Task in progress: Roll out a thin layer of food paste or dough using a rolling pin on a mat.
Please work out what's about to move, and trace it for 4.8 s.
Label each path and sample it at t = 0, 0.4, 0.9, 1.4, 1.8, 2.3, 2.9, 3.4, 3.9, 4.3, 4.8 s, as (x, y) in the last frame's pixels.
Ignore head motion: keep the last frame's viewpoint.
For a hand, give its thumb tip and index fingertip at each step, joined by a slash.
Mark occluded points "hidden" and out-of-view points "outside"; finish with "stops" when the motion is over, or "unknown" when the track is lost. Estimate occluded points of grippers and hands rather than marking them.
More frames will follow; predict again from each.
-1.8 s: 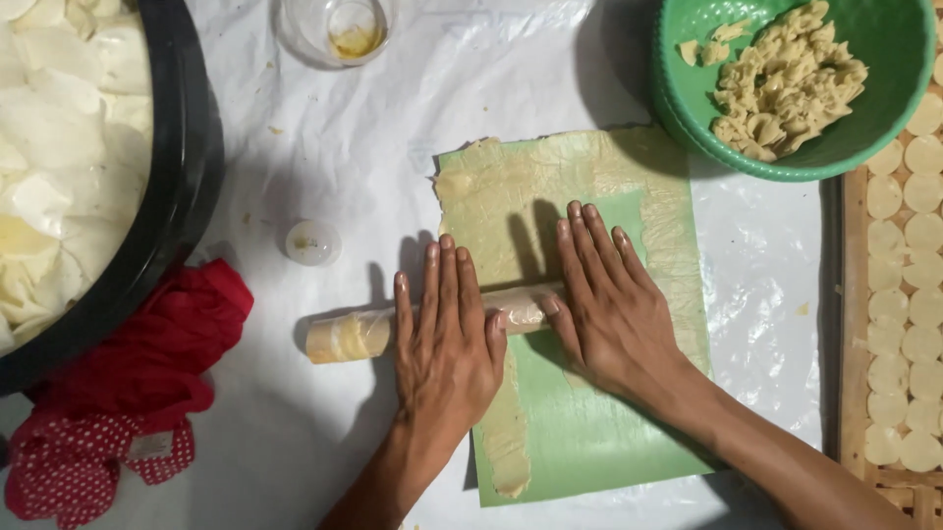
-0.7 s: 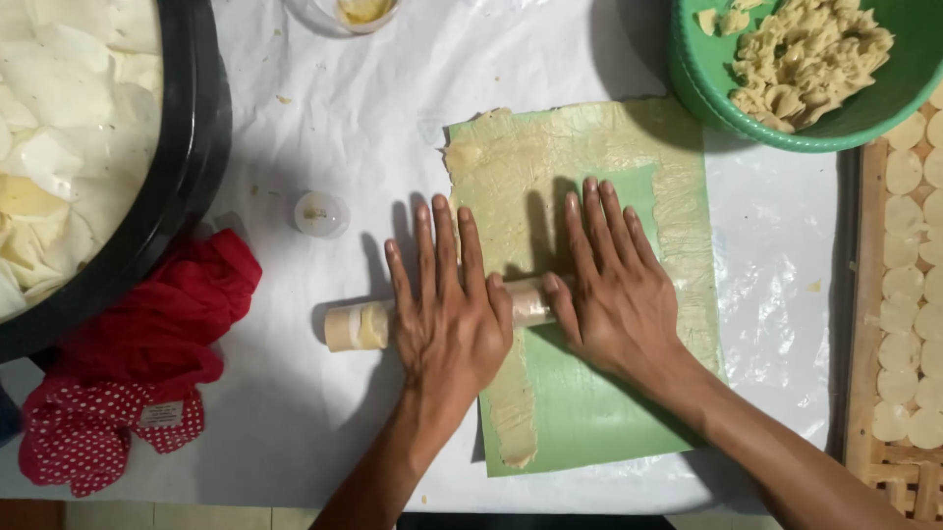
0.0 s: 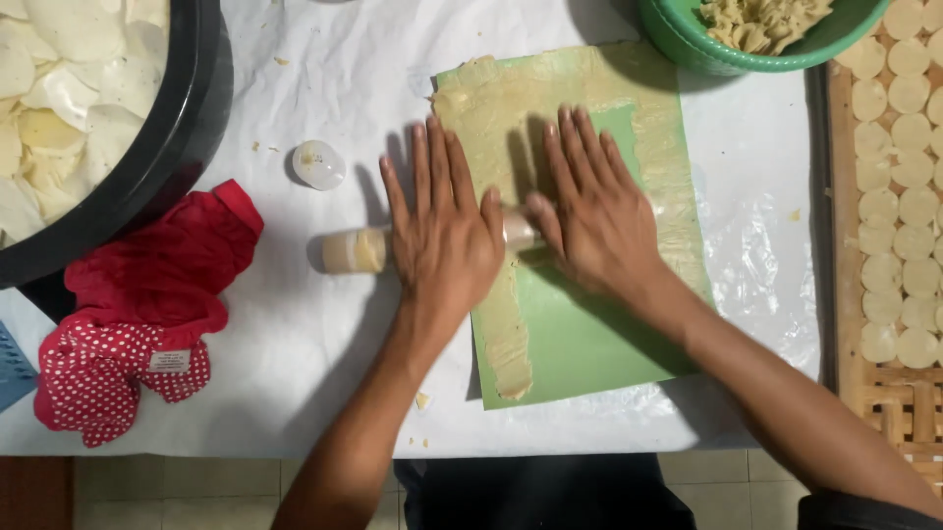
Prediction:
plastic-wrapped rolling pin: (491, 231) (492, 231) (498, 205) (491, 208) (495, 210) (494, 213) (493, 254) (514, 287) (526, 294) (533, 318) (527, 227)
small piece of dough: hidden hidden hidden (546, 257) (521, 264) (517, 262) (519, 275) hidden hidden hidden hidden
left hand: (495, 192)/(449, 138) (507, 191)/(450, 134) (520, 145)/(449, 91) (512, 146)/(443, 91) (517, 157)/(454, 99) (516, 163)/(456, 105) (495, 204)/(445, 150) (520, 281)/(478, 229) (528, 301)/(488, 248) (558, 372)/(511, 310) (546, 172)/(483, 111)
right hand: (530, 201)/(552, 123) (653, 88)/(664, 43) outside (558, 283)/(552, 274) (527, 284)/(528, 277) (525, 281)/(516, 265) (516, 184)/(524, 122) (548, 277)/(562, 204) (558, 297)/(563, 225) (581, 362)/(584, 289) outside

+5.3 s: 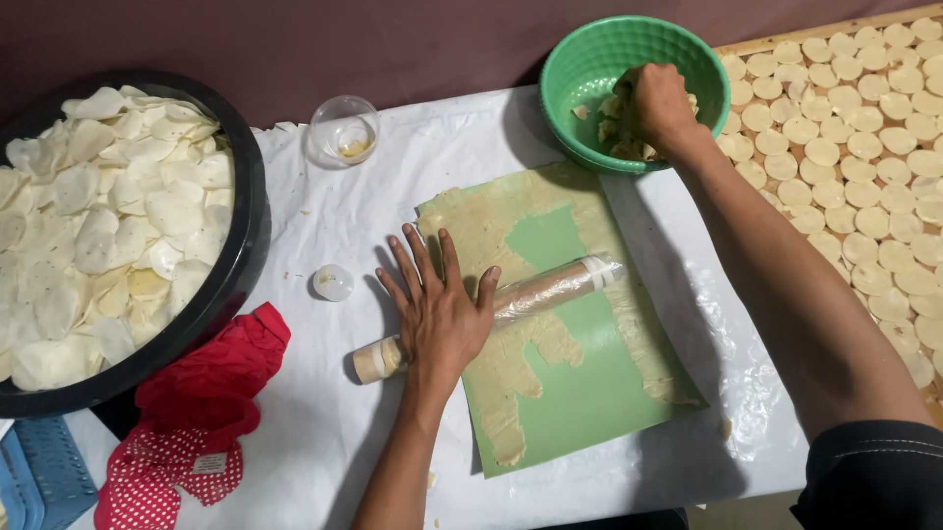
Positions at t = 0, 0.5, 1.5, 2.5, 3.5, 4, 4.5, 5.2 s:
plastic-wrapped rolling pin: (488, 314) (486, 312) (480, 315) (481, 316) (478, 320) (483, 319) (480, 327) (482, 352)
small piece of dough: hidden hidden hidden hidden (532, 289) (494, 341) (501, 343) (504, 359)
left hand: (495, 270)/(441, 233) (496, 271)/(439, 233) (491, 269)/(435, 235) (489, 271)/(431, 237) (487, 274)/(429, 241) (490, 276)/(433, 242) (489, 291)/(438, 255) (481, 307)/(439, 265)
right hand: (634, 92)/(631, 94) (620, 103)/(613, 95) (613, 107)/(616, 98) (625, 116)/(612, 110) (581, 308)/(557, 298) (522, 385)/(518, 331) (547, 391)/(522, 348) (512, 297)/(515, 242)

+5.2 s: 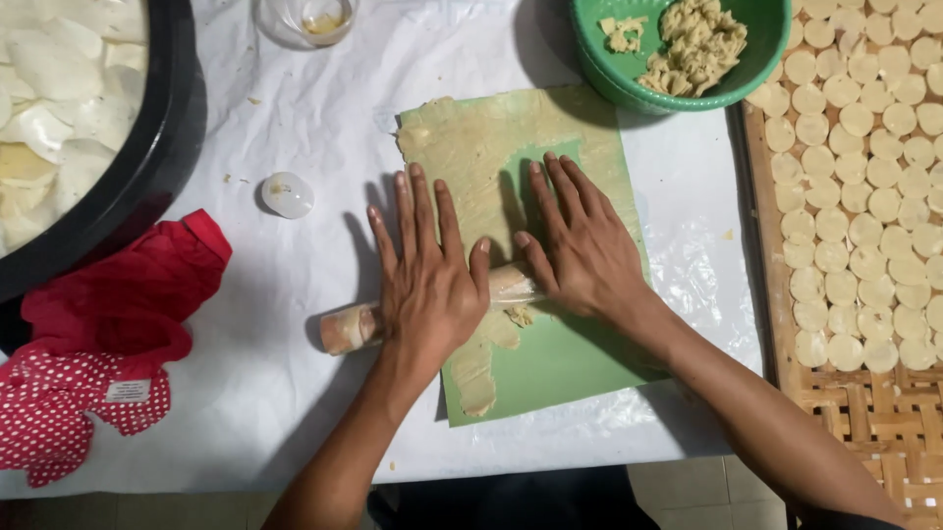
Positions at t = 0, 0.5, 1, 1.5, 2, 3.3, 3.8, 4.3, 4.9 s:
plastic-wrapped rolling pin: (477, 289) (500, 308) (504, 315) (505, 322) (506, 311) (509, 315) (498, 292) (493, 244) (492, 235)
left hand: (482, 238)/(439, 180) (503, 265)/(465, 217) (479, 262)/(425, 215) (486, 279)/(442, 232) (494, 268)/(448, 212) (507, 271)/(467, 213) (494, 320)/(483, 271) (467, 227)/(443, 190) (463, 196)/(435, 162)
right hand: (521, 232)/(532, 165) (541, 269)/(553, 204) (512, 259)/(531, 195) (529, 277)/(541, 214) (535, 277)/(542, 214) (551, 333)/(562, 254) (565, 373)/(577, 370) (643, 34)/(670, 28) (536, 275)/(539, 271)

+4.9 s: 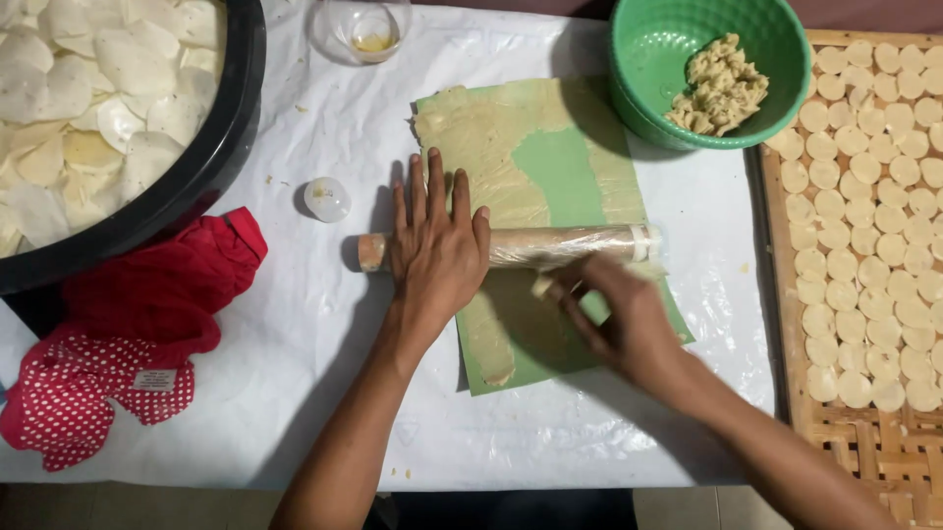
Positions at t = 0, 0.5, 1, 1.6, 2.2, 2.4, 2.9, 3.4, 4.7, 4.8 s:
plastic-wrapped rolling pin: (508, 247) (510, 267) (509, 293) (520, 321) (529, 328) (532, 324) (529, 324) (522, 312) (426, 368) (408, 360)
small piece of dough: (544, 287) (516, 319) (526, 343) (526, 343) (526, 343) (540, 364) (532, 365) hidden hidden hidden
small scrap of dough: hidden hidden hidden hidden hidden hidden hidden (625, 342) (669, 355) (656, 314)
left hand: (483, 208)/(458, 174) (491, 255)/(466, 216) (493, 279)/(469, 224) (508, 331)/(483, 282) (512, 348)/(490, 294) (514, 333)/(489, 283) (514, 336)/(489, 285) (505, 299)/(479, 262) (437, 386)/(406, 407) (418, 379)/(388, 395)
right hand: (551, 289)/(554, 286) (516, 337)/(518, 333) (538, 270)/(544, 254) (537, 312)/(546, 255) (550, 342)/(557, 294) (531, 395)/(538, 358) (544, 403)/(534, 371) (633, 348)/(630, 338) (669, 371)/(660, 357) (661, 341)/(653, 314)

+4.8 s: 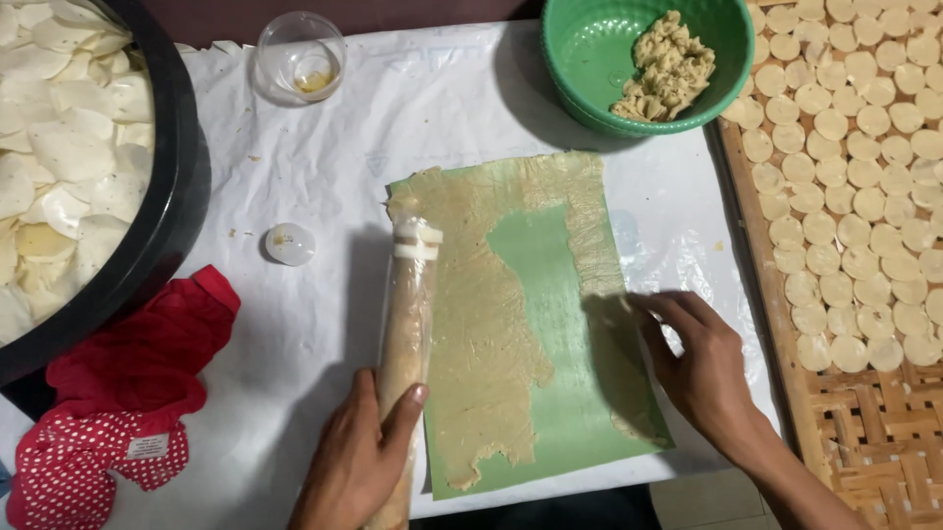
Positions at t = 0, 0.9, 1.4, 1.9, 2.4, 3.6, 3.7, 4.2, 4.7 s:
plastic-wrapped rolling pin: (402, 375) (469, 206) (474, 215) (472, 225) (491, 215) (492, 193) stops
small scrap of dough: (626, 302) (523, 226) (527, 227) (531, 228) (531, 228) (531, 228) (531, 228) hidden hidden
small piece of dough: hidden hidden hidden hidden hidden hidden (627, 20) (526, 217) (518, 230)
left hand: (412, 393)/(388, 411) (485, 228)/(481, 183) (501, 174)/(467, 150) (491, 174)/(459, 131) (511, 172)/(471, 129) (515, 147)/(484, 103) (515, 145)/(484, 101) unknown
right hand: (647, 324)/(634, 298) (541, 241)/(530, 228) (521, 171)/(513, 131) (517, 173)/(523, 122) (577, 128)/(577, 100) (625, 63)/(628, 54) (627, 38)/(629, 20) (527, 228)/(528, 221) (512, 246)/(509, 239)

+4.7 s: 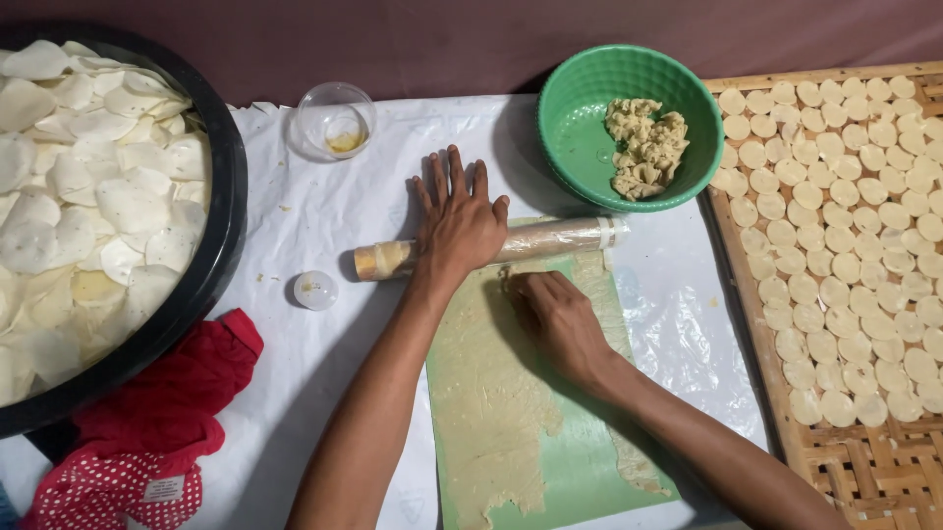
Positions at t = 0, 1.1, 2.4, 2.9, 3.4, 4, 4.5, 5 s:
plastic-wrapped rolling pin: (489, 246) (491, 267) (490, 283) (498, 304) (499, 307) (508, 295) (488, 246) (484, 249)
small piece of dough: hidden hidden hidden hidden hidden hidden (636, 90) (610, 176)
left hand: (502, 200)/(477, 165) (503, 235)/(479, 201) (488, 248)/(452, 202) (511, 281)/(475, 244) (524, 279)/(477, 236) (561, 281)/(510, 236) (508, 208)/(466, 179) (501, 204)/(460, 176)
right hand: (509, 299)/(507, 292) (548, 277)/(547, 275) (508, 248)/(512, 184) (515, 249)/(514, 196) (572, 215)/(573, 176) (650, 87)/(649, 76) (639, 88)/(636, 82) (606, 178)/(608, 172)

